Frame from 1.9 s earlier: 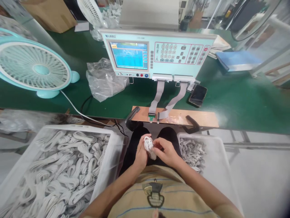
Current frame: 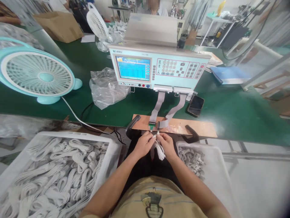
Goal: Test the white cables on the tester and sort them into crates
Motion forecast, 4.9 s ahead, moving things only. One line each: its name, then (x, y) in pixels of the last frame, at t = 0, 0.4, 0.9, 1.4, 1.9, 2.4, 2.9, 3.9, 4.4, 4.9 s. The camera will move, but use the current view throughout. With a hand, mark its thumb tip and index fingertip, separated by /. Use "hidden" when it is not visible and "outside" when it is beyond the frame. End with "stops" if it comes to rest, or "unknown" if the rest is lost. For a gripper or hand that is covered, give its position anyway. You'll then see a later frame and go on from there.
coiled white cable: (160, 150) (156, 148) (152, 146) (152, 146) (153, 144) (152, 145) (152, 146) hidden hidden hidden
coiled white cable: hidden hidden hidden hidden hidden hidden (135, 157) (156, 152) (156, 149) (157, 146)
left hand: (155, 139)/(154, 143) (152, 137)/(153, 143) (152, 135)/(153, 139) (153, 134)/(153, 139) (85, 146)/(89, 142) (79, 147)/(81, 146) (143, 135)/(143, 141) (155, 147)/(157, 145) unknown
right hand: (158, 135)/(157, 137) (158, 133)/(158, 136) (158, 134)/(157, 136) (158, 134)/(156, 135) (157, 135)/(156, 134) (157, 135)/(156, 133) (158, 133)/(156, 135) (159, 152)/(157, 153) unknown

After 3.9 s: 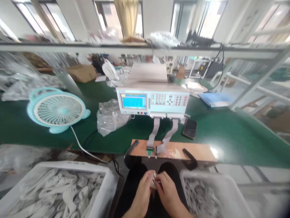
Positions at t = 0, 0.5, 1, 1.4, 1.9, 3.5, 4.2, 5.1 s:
coiled white cable: (154, 180) (154, 177) (154, 173) (155, 174) (155, 171) (153, 168) hidden hidden
coiled white cable: hidden hidden hidden hidden hidden (76, 190) (156, 177) (152, 188)

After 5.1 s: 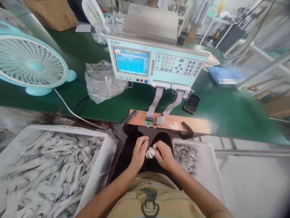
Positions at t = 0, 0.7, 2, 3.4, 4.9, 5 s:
coiled white cable: (150, 153) (153, 141) (152, 138) (153, 138) hidden hidden
left hand: (150, 144)/(151, 141) (149, 137)/(151, 136) (149, 130)/(148, 136) unknown
right hand: (155, 150)/(153, 152) (155, 131)/(153, 132) (155, 128)/(153, 130) (153, 129)/(153, 129) unknown

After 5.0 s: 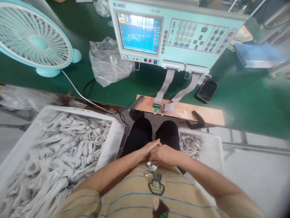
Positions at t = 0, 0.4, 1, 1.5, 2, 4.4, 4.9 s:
coiled white cable: (152, 166) (155, 145) (159, 130) (162, 127) (156, 127) stops
left hand: (161, 140)/(161, 148) (156, 144)/(153, 143) (158, 124)/(156, 126) (157, 124)/(158, 124) (155, 116)/(155, 122) unknown

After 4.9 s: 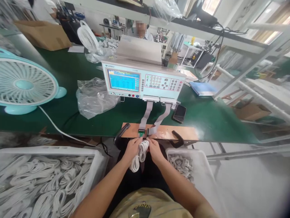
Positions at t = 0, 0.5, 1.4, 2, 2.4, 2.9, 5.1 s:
coiled white cable: (135, 161) (139, 165) (150, 165) (150, 155) (148, 151) stops
left hand: (145, 138)/(145, 144) (138, 144)/(141, 147) (147, 153)/(147, 151) (148, 151)/(147, 151) (142, 151)/(144, 145) (143, 145)/(144, 146) (55, 170)/(54, 169)
right hand: (148, 138)/(147, 143) (148, 138)/(147, 144) (152, 161)/(150, 162) (150, 143)/(147, 145) (148, 141)/(145, 142) stops

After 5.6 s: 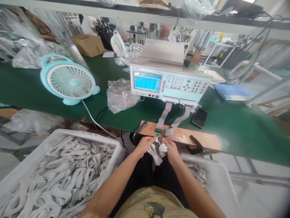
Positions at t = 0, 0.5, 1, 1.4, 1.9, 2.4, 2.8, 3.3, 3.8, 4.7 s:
coiled white cable: (155, 155) (158, 169) (161, 162) (161, 167) (162, 152) (162, 150) stops
left hand: (156, 138)/(156, 145) (160, 151)/(160, 155) (159, 152)/(159, 157) (160, 158)/(159, 159) (159, 146)/(161, 146) (158, 145)/(159, 145) (157, 142)/(158, 146) (158, 141)/(159, 145) (155, 141)/(156, 147) unknown
right hand: (163, 139)/(160, 140) (181, 159)/(182, 162) (166, 160)/(162, 161) (163, 159)/(161, 161) (164, 143)/(163, 145) (164, 142)/(163, 144) (163, 140)/(163, 142) stops

